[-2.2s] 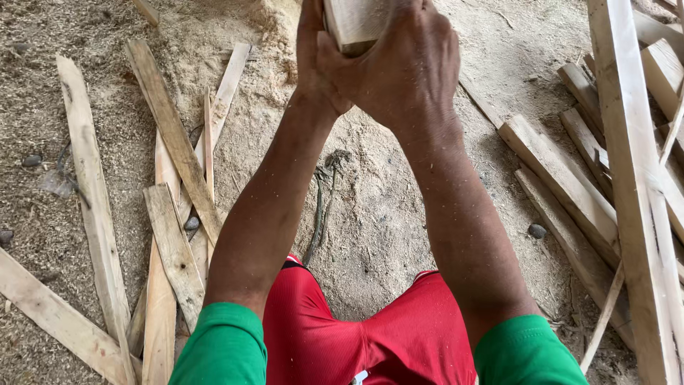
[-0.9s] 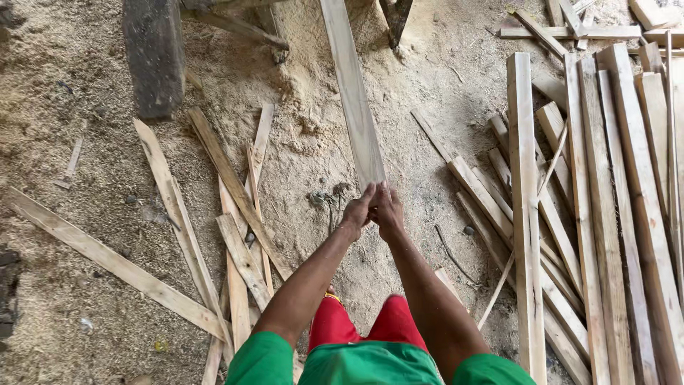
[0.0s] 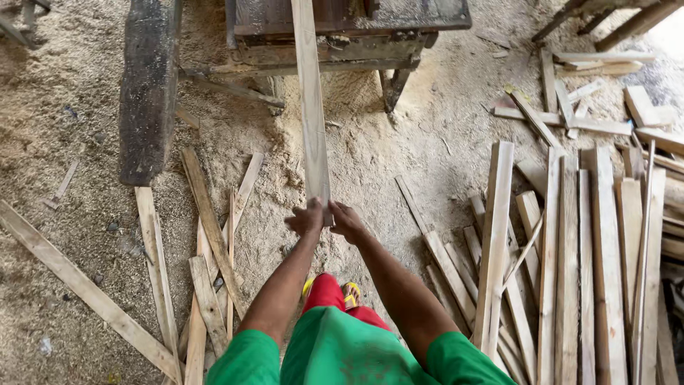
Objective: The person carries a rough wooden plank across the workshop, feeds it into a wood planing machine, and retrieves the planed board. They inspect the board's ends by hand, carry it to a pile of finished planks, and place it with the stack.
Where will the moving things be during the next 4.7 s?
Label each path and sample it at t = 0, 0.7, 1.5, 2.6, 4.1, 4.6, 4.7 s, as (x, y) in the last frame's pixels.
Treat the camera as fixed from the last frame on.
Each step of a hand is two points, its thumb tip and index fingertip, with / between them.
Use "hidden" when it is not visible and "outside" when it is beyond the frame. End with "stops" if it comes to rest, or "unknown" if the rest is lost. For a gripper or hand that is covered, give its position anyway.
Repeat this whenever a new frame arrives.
long pale wooden plank: (308, 64) outside stops
left hand: (312, 195)/(298, 205) (439, 126)/(433, 129) outside outside outside outside outside
right hand: (326, 193)/(325, 195) (436, 130)/(433, 138) outside outside outside unknown

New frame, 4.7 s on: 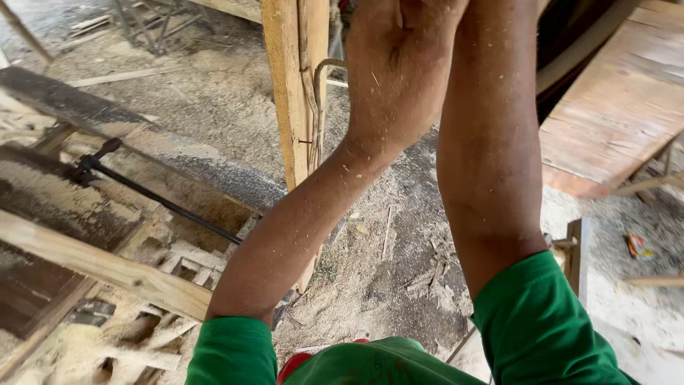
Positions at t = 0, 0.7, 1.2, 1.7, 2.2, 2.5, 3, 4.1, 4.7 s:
long pale wooden plank: (80, 260) (80, 260) (80, 260) (107, 279) (135, 291) (150, 315) (192, 331) (168, 308) (194, 327)
left hand: outside/(446, 21) (190, 288)/(202, 283) (129, 352)/(143, 355) (215, 319)/(205, 341) (241, 321)/(247, 327) (283, 355)/(267, 384) (331, 384)/outside (253, 326)/(241, 334) (287, 365)/(277, 367)

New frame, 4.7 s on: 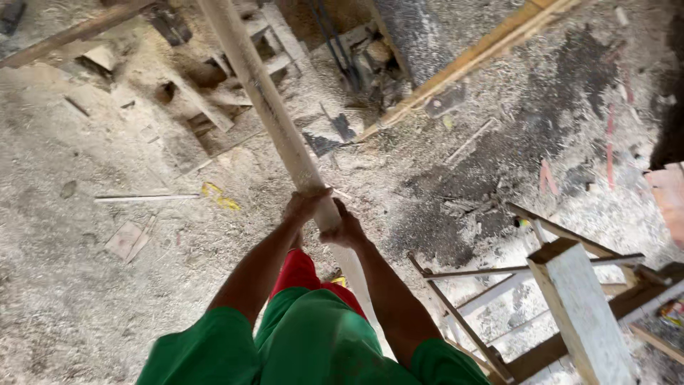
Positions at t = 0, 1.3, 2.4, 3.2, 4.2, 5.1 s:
long pale wooden plank: (265, 102) (312, 208) (294, 211) (312, 225) (288, 214) (263, 313)
left hand: (329, 194)/(316, 188) (355, 255)/(339, 244) (332, 262)/(282, 247) (375, 321)/(369, 311) (309, 228)/(299, 226) (318, 354)/(303, 353)
right hand: (322, 241)/(336, 198) (331, 305)/(339, 257) (325, 324)/(340, 280) (337, 283)/(363, 249) (344, 350)/(356, 316) (293, 382)/(319, 351)

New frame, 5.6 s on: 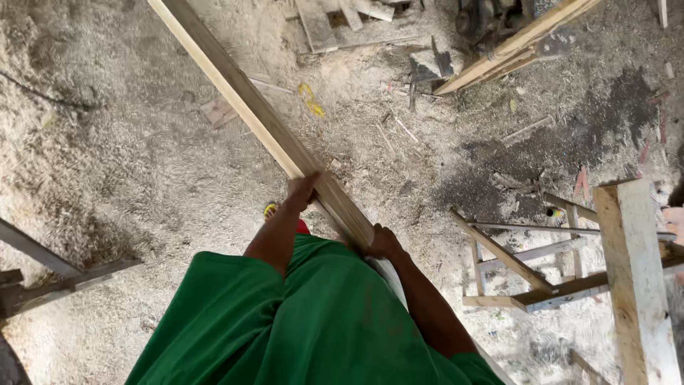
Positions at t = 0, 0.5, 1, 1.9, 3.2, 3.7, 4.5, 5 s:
long pale wooden plank: (315, 187) (254, 211) (244, 219) (298, 246) (371, 274) (328, 262) (161, 112) outside
left hand: (323, 168)/(317, 180) (235, 175)/(232, 192) (211, 197)/(221, 210) (259, 219)/(272, 227) (254, 313)/(268, 306) (249, 347)/(264, 330) (188, 251)/(203, 229) (103, 155)/(129, 142)
right hand: (363, 259)/(375, 232) (320, 227)/(322, 205) (309, 207)/(303, 187) (357, 224)/(347, 198) (343, 274)/(328, 255) (317, 276)/(304, 270) (219, 142)/(209, 157) (126, 47)/(123, 64)

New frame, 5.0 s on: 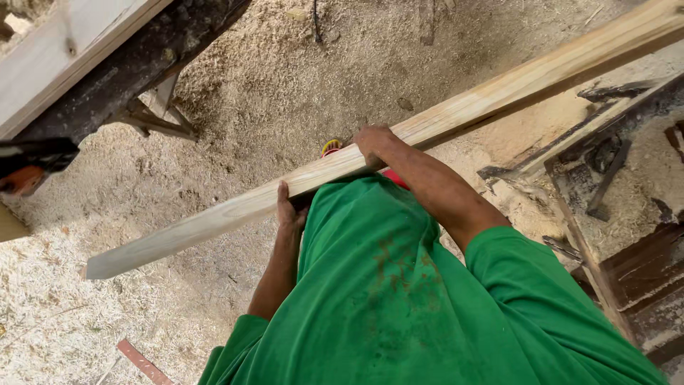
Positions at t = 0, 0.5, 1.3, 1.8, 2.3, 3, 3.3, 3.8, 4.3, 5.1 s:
long pale wooden plank: (406, 137) (547, 21) outside outside outside outside outside hidden hidden hidden
left hand: (278, 175)/(300, 172) (372, 95)/(379, 95) outside outside outside outside outside (586, 13)/outside (481, 49)/(484, 47) outside
right hand: (377, 159)/(364, 150) (463, 90)/(438, 70) outside outside unknown

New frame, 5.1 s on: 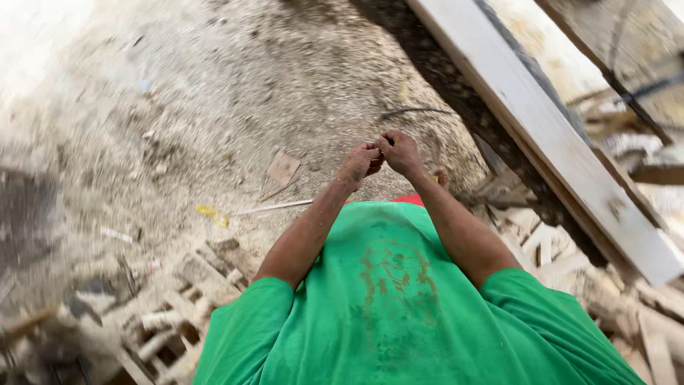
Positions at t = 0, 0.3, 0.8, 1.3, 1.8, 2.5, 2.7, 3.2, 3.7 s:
black power cord: (618, 48) (618, 48) (618, 48) (618, 48) (631, 93) (645, 111) (656, 113) (590, 91) (521, 68)
claw hammer with black grip: (652, 86) (652, 86) (652, 86) (652, 86) (652, 86) outside outside stops
left hand: (384, 148)/(385, 146) (489, 142)/(487, 144) (590, 132)/(585, 133) (659, 90)/(651, 65) (679, 77)/(671, 78) outside (676, 98)/(675, 98) (577, 10)/(570, 16) outside/(555, 5)
right hand: (375, 137)/(376, 139) (488, 135)/(483, 138) (596, 138)/(587, 144) (648, 88)/(649, 104) (660, 96)/(647, 105) (678, 84)/(655, 83) outside outside (595, 98)/(574, 93)

